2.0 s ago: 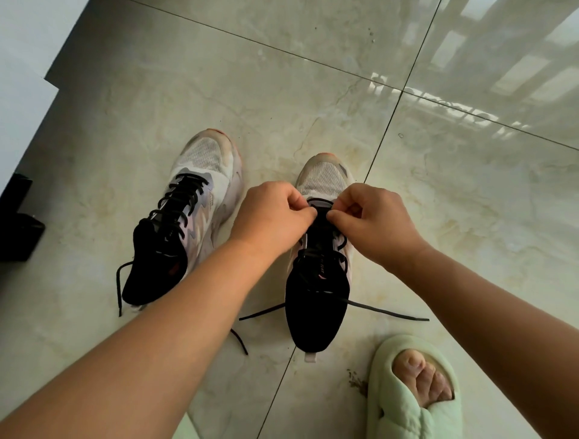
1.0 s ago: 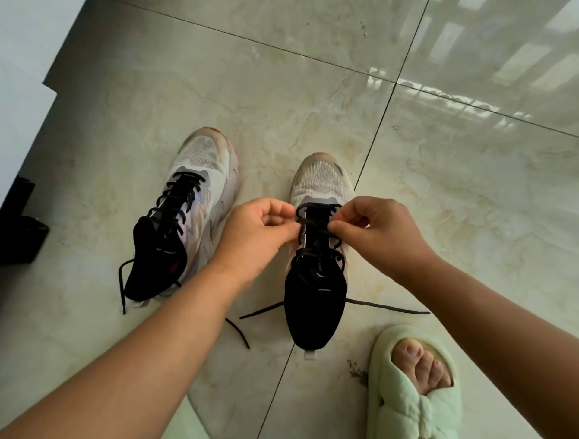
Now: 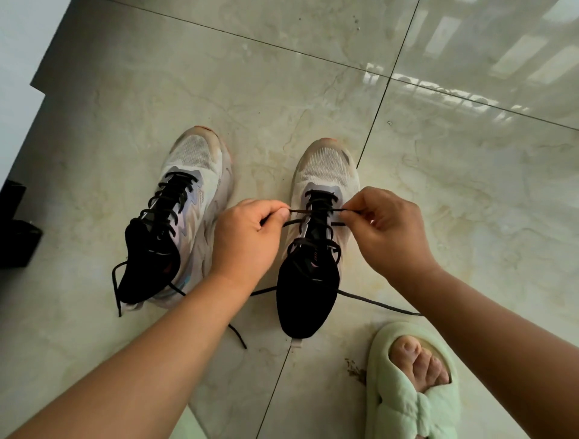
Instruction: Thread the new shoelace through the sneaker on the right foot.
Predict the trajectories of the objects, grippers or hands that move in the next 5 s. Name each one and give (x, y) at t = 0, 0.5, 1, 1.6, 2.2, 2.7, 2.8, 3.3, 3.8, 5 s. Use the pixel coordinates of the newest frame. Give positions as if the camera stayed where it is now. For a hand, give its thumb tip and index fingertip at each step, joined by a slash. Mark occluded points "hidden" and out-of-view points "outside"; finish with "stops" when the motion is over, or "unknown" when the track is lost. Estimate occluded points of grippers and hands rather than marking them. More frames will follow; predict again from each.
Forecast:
left hand: (284, 206)/(290, 204) (316, 217)/(311, 207) (301, 213)/(305, 217) (270, 227)/(277, 232) (276, 214)/(287, 220) (288, 223)/(291, 226) (275, 215)/(277, 223) (288, 230)/(288, 223) (313, 245)/(308, 252) (304, 226)/(307, 228)
right hand: (342, 212)/(343, 216) (321, 219)/(324, 216) (326, 220)/(332, 221) (354, 234)/(353, 239) (355, 222)/(359, 233) (341, 216)/(344, 224) (350, 215)/(354, 225) (337, 229)/(330, 221) (328, 232)/(320, 232) (325, 241)/(331, 238)

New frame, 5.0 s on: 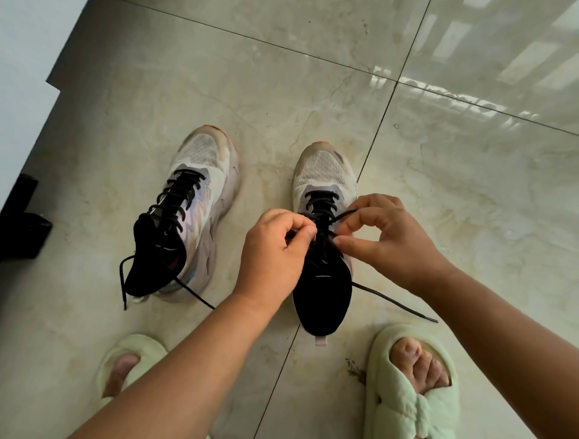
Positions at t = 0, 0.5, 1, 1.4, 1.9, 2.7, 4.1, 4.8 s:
white sneaker with black laces: (323, 238) (329, 234) (328, 221) (330, 224) (322, 224) (324, 219) stops
left hand: (309, 225)/(311, 228) (296, 227)/(299, 225) (274, 209)/(272, 219) (312, 208)/(314, 201) (275, 211)/(284, 216) (309, 226)/(304, 205) (293, 212)/(299, 201) (304, 230)/(319, 213)
right hand: (329, 241)/(335, 238) (347, 233)/(354, 233) (370, 216)/(368, 221) (342, 216)/(341, 216) (368, 219)/(365, 223) (327, 232)/(339, 230) (345, 214)/(351, 218) (340, 210)/(339, 204)

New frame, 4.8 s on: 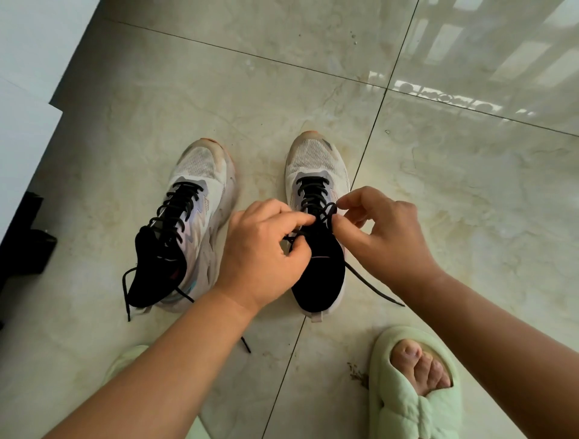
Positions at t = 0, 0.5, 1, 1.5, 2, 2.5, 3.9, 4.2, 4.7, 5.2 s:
left hand: (299, 237)/(313, 219) (310, 226)/(308, 219) (295, 214)/(289, 222) (299, 219)/(303, 215) (292, 200)/(289, 209) (284, 207)/(283, 219) (304, 232)/(282, 198) (314, 250)/(301, 254) (298, 251)/(302, 248) (273, 236)/(272, 228)
right hand: (334, 216)/(333, 210) (332, 204)/(337, 221) (372, 207)/(379, 224) (341, 212)/(340, 215) (348, 223)/(360, 237) (353, 227)/(350, 237) (334, 242)/(357, 209) (338, 250)/(356, 248) (342, 249)/(348, 255) (363, 242)/(370, 237)

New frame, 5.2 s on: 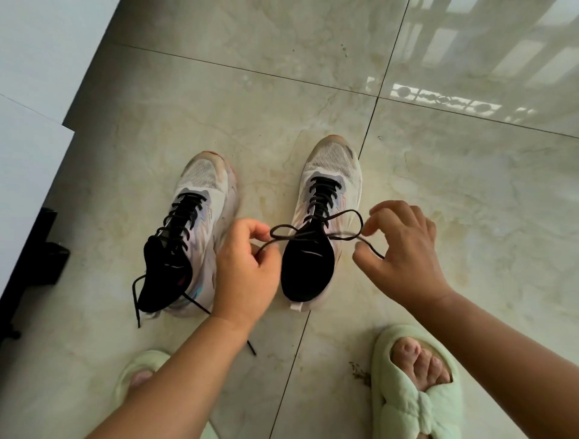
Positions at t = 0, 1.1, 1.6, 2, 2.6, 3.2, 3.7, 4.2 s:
white sneaker with black laces: (319, 220) (322, 221) (315, 209) (328, 214) (324, 215) (323, 213) (326, 218) (328, 215)
left hand: (272, 241)/(270, 234) (294, 245)/(293, 237) (271, 227)/(269, 231) (304, 236)/(294, 227) (317, 239)/(302, 215) (299, 230)/(290, 216) (313, 213)/(316, 237) (331, 228)/(332, 233)
right hand: (358, 244)/(365, 239) (336, 241)/(346, 237) (368, 224)/(371, 233) (308, 241)/(334, 229) (326, 234)/(339, 225) (338, 230)/(347, 224) (339, 231)/(338, 238) (329, 222)/(342, 234)

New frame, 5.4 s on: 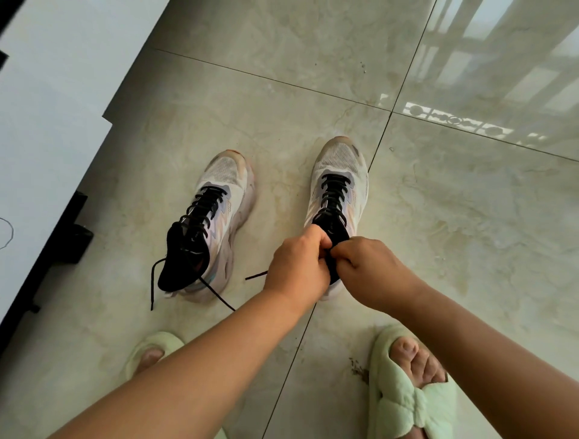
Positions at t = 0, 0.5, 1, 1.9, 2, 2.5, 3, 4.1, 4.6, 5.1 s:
white sneaker with black laces: (206, 224) (206, 224) (206, 224) (206, 224) (206, 224) (206, 224) (214, 222) (232, 274) (224, 280) (221, 280)
left hand: (318, 257)/(329, 244) (319, 245)/(325, 235) (338, 255)/(346, 246) (340, 249)/(332, 251) (334, 259)/(336, 268) (218, 240)/(228, 232) (183, 238)/(183, 227) (208, 236)/(208, 239) (191, 249)/(190, 252) (201, 257)/(202, 260)
right hand: (340, 256)/(331, 265) (328, 252)/(329, 253) (343, 247)/(338, 247) (352, 259)/(335, 250) (350, 251)/(336, 249) (292, 249)/(290, 238) (199, 242)/(205, 238) (228, 239)/(226, 241) (225, 243)/(221, 243) (218, 256)/(217, 260)

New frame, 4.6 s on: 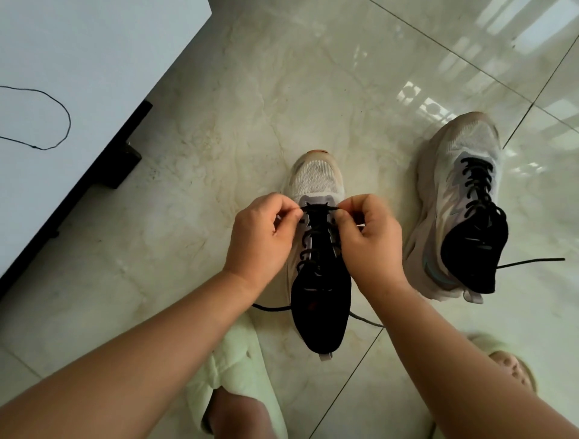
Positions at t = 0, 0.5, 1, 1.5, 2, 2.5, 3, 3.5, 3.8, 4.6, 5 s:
white sneaker with black laces: (319, 252) (317, 252) (316, 259) (315, 249) (310, 248) (311, 249) (321, 238) (315, 233) (314, 233) (310, 227) (309, 231)
left hand: (296, 209)/(294, 212) (310, 222)/(308, 225) (311, 230)/(315, 231) (289, 220)/(289, 227) (301, 229)/(295, 229) (310, 230)/(307, 237) (290, 220)/(289, 227) (296, 221)/(291, 221) (304, 210)/(299, 204) (298, 220)/(294, 212) (312, 231)/(308, 232)
right hand: (339, 210)/(339, 210) (331, 225)/(331, 230) (329, 235)/(326, 236) (347, 221)/(346, 233) (328, 230)/(332, 227) (321, 230)/(318, 224) (347, 223)/(343, 228) (333, 225)/(342, 220) (328, 211)/(327, 197) (327, 221)/(337, 220) (324, 228)/(316, 227)

